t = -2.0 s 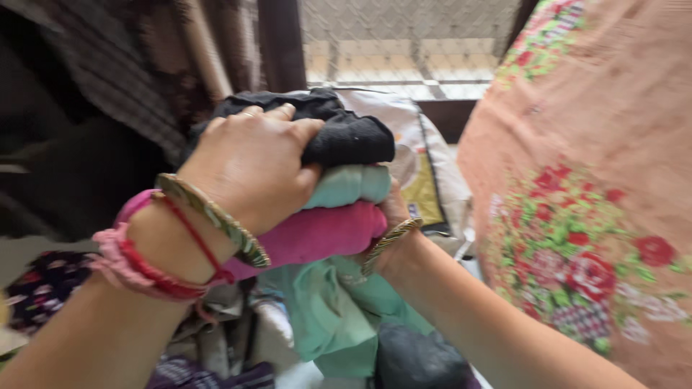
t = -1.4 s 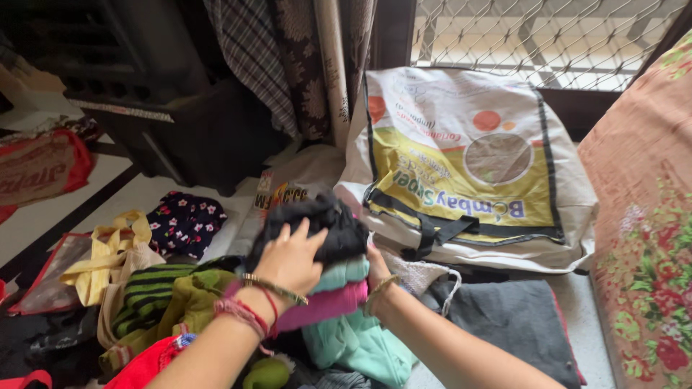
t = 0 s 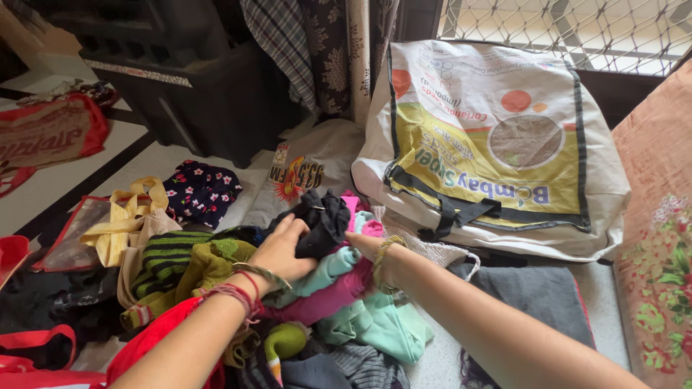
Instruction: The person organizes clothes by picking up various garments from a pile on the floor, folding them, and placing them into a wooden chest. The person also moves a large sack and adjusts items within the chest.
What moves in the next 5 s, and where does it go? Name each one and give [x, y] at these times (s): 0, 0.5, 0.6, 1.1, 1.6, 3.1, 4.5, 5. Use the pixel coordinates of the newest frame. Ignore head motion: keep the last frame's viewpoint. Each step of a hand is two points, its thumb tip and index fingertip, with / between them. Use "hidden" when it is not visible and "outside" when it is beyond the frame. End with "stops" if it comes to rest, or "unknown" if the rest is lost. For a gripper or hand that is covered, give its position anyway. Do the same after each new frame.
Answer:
stack of folded black, mint and pink clothes: [322, 254] [339, 214] [359, 198] outside [678, 349] [576, 345] stops
mint green shirt with pink lettering: [378, 326] [378, 326] [378, 326] [378, 326] [378, 326] [358, 239] [386, 255] [457, 175]
left hand: [312, 262]/[306, 232] [339, 228]/[311, 184] [360, 184]/[335, 152] [608, 232]/[615, 143] [574, 331]/[582, 278] [296, 178]/[314, 164] [350, 136]/[358, 136] [355, 108]/[354, 109]
right hand: [345, 232]/[338, 256] [369, 179]/[349, 189] [399, 160]/[367, 168] [580, 207]/[537, 199] [612, 268]/[603, 259] [424, 154]/[420, 141] [388, 213]/[394, 174] [483, 64]/[474, 44]

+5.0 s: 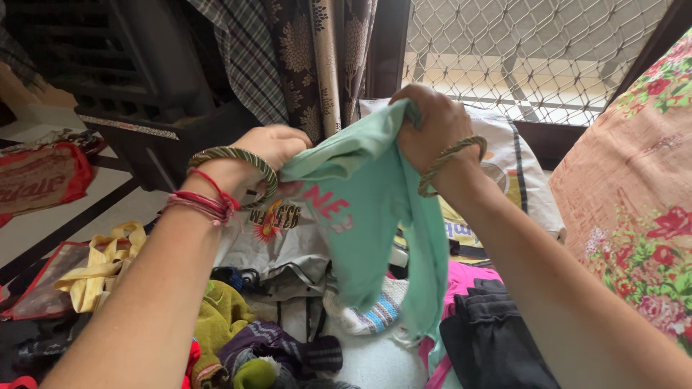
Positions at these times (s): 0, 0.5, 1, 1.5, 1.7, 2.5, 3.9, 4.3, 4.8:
mint green shirt with pink lettering: [373, 205] [386, 227] [414, 187] [416, 185] [407, 167] [395, 250] [529, 320] [532, 319] [588, 336]
left hand: [309, 154]/[309, 155] [377, 231]/[381, 163] [382, 222]/[372, 175] [380, 220]/[371, 197] [348, 190]/[341, 182] [347, 199]/[366, 172] [475, 265]/[468, 234] [450, 279]/[438, 256] [263, 338]/[259, 307]
right hand: [403, 118]/[395, 105] [419, 91]/[402, 81] [429, 63]/[412, 56] [453, 72]/[435, 53] [492, 103]/[477, 84] [407, 174]/[374, 197] [478, 241]/[482, 221] [480, 247]/[487, 237] [344, 315]/[337, 286]

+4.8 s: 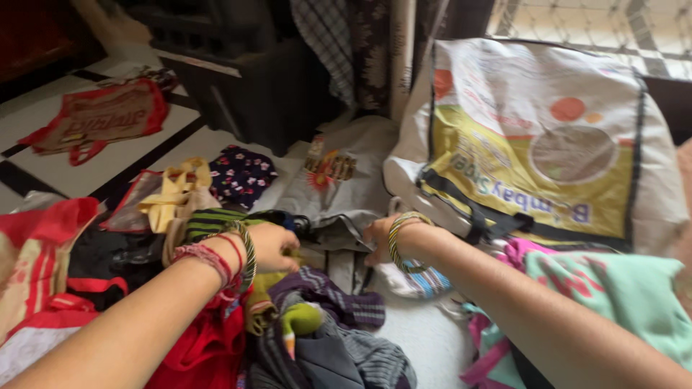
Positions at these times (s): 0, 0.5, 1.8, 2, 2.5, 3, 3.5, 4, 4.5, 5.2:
red and blue floral sweater: [205, 346] [202, 350] [256, 259] [273, 239] [261, 164] [179, 47] [269, 187] [273, 185] [314, 169] [321, 195]
left hand: [296, 268]/[296, 244] [219, 305]/[208, 279] [281, 122]/[263, 125] [313, 124]/[304, 117] [16, 5]/outside unknown
right hand: [371, 264]/[368, 240] [294, 273]/[288, 246] [261, 101]/[264, 116] [283, 66]/[276, 85] outside outside [393, 30]/[386, 52] outside outside [341, 81]/[339, 89]

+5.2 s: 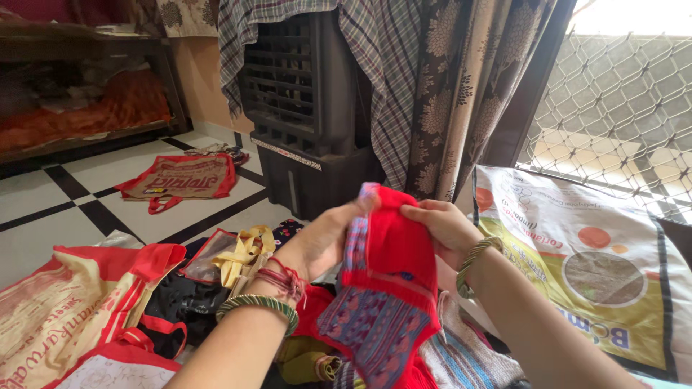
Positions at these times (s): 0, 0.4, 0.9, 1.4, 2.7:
red and blue floral sweater: [384, 292] [379, 297] [378, 295] [386, 281] [339, 285]
left hand: [371, 203]/[381, 211] [371, 209]/[373, 214] [375, 233]/[373, 222] [349, 219]/[351, 221] [348, 217]/[334, 217]
right hand: [405, 207]/[401, 210] [374, 240]/[378, 218] [385, 230]/[379, 230] [438, 193]/[441, 196] [357, 257]/[362, 242]

